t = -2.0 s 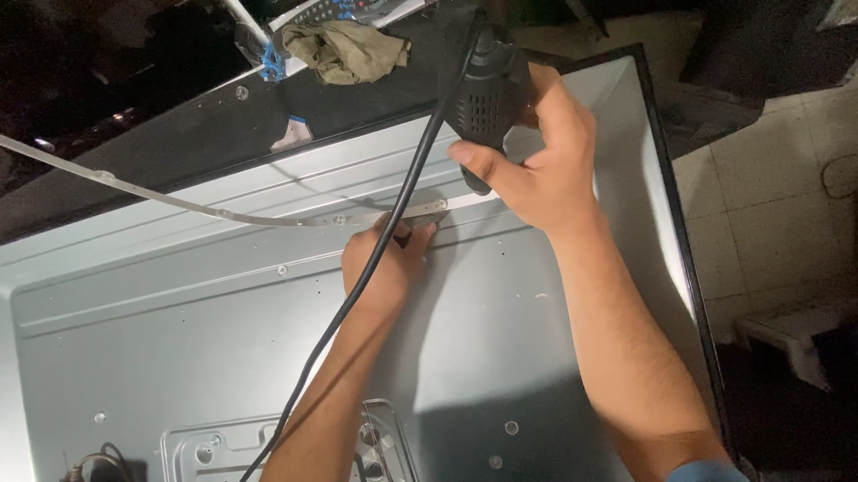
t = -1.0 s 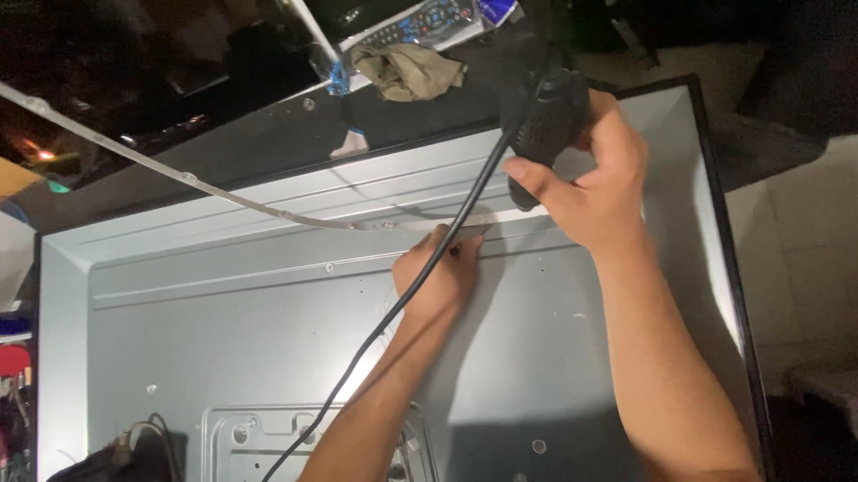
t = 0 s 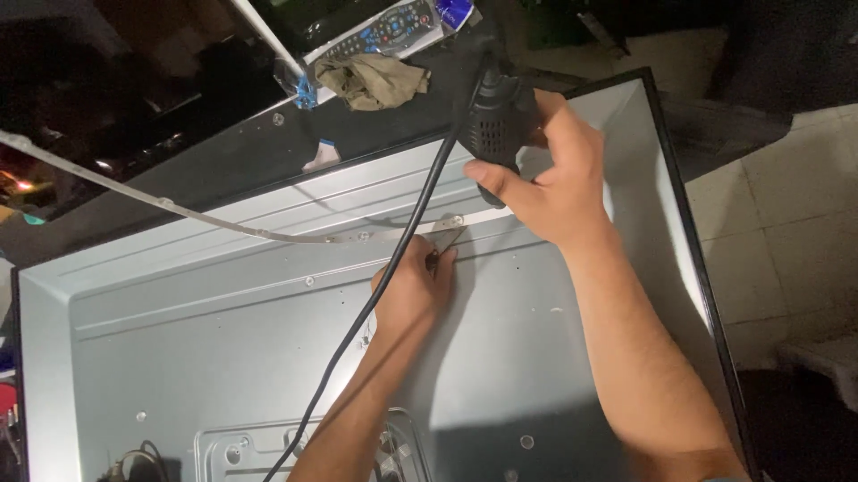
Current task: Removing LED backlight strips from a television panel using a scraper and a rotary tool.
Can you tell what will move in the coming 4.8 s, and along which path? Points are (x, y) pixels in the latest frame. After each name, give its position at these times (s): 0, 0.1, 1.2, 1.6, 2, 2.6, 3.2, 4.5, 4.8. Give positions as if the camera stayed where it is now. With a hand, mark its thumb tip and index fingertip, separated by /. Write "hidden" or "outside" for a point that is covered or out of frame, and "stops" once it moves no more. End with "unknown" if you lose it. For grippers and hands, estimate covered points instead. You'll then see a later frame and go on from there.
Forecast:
black corded heat gun (rotary-style tool): (500, 127) (500, 126) (516, 116) (524, 110) (515, 113) (517, 116) (508, 122) (502, 116) (497, 116)
wooden-handled metal scraper: (444, 249) (442, 251) (407, 280) (407, 280) (407, 280) (407, 280) (428, 254) (437, 246) (441, 249)
left hand: (449, 254)/(433, 259) (448, 263)/(434, 260) (366, 354)/(384, 376) (360, 373)/(366, 398) (363, 378)/(367, 407) (359, 372)/(369, 391) (428, 267)/(428, 256) (444, 249)/(436, 267) (446, 247)/(439, 274)
right hand: (474, 166)/(507, 99) (475, 166)/(509, 101) (493, 151)/(520, 100) (502, 146)/(529, 102) (487, 148)/(523, 105) (484, 147)/(525, 106) (474, 156)/(513, 106) (479, 158)/(514, 94) (477, 160)/(511, 91)

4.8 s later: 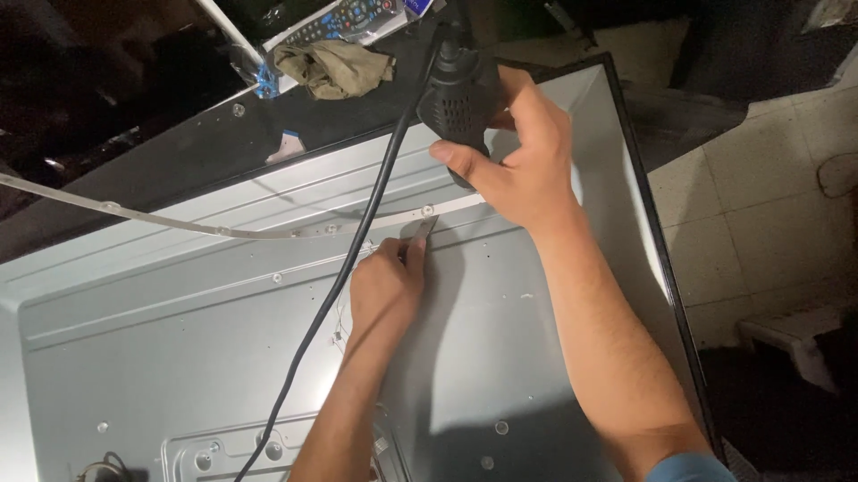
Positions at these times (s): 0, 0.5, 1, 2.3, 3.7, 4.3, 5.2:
black corded heat gun (rotary-style tool): (459, 102) (459, 102) (452, 99) (465, 104) (475, 87) (483, 89) (483, 78)
wooden-handled metal scraper: (412, 241) (421, 243) (415, 241) (430, 234) (472, 222) (476, 218) (486, 213)
long white LED backlight strip: (291, 236) (293, 240) (287, 234) (287, 226) (286, 224) (276, 220) (269, 194)
left hand: (417, 239)/(412, 266) (416, 253)/(418, 289) (415, 247)/(400, 283) (433, 243)/(418, 281) (463, 232)/(451, 267) (478, 225)/(450, 259) (495, 208)/(473, 247)
right hand: (441, 148)/(472, 76) (439, 148)/(469, 81) (436, 151)/(467, 80) (443, 144)/(476, 77) (462, 136)/(491, 65) (455, 131)/(489, 69) (461, 125)/(490, 70)

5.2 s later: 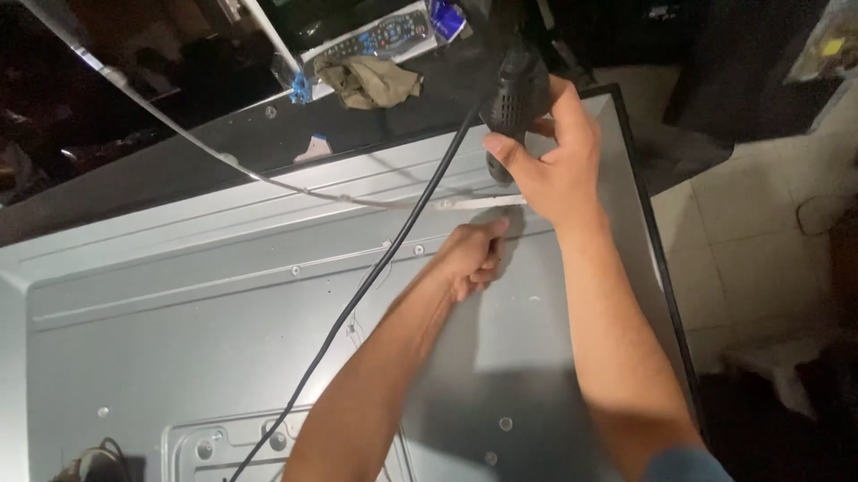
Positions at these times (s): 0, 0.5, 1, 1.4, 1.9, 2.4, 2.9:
black corded heat gun (rotary-style tool): (515, 100) (517, 103) (524, 93) (527, 110) (404, 351) outside hidden
wooden-handled metal scraper: (501, 222) (526, 226) (524, 224) (514, 397) outside outside hidden
long white LED backlight strip: (306, 191) (342, 194) (284, 172) (347, 266) stops
left hand: (508, 219)/(487, 254) (518, 245)/(518, 247) (531, 216)/(517, 246) (523, 411)/(515, 421) outside outside outside
right hand: (493, 139)/(520, 94) (500, 141)/(530, 82) (504, 132)/(537, 73) (497, 145)/(536, 72) (373, 365)/(380, 326) outside outside

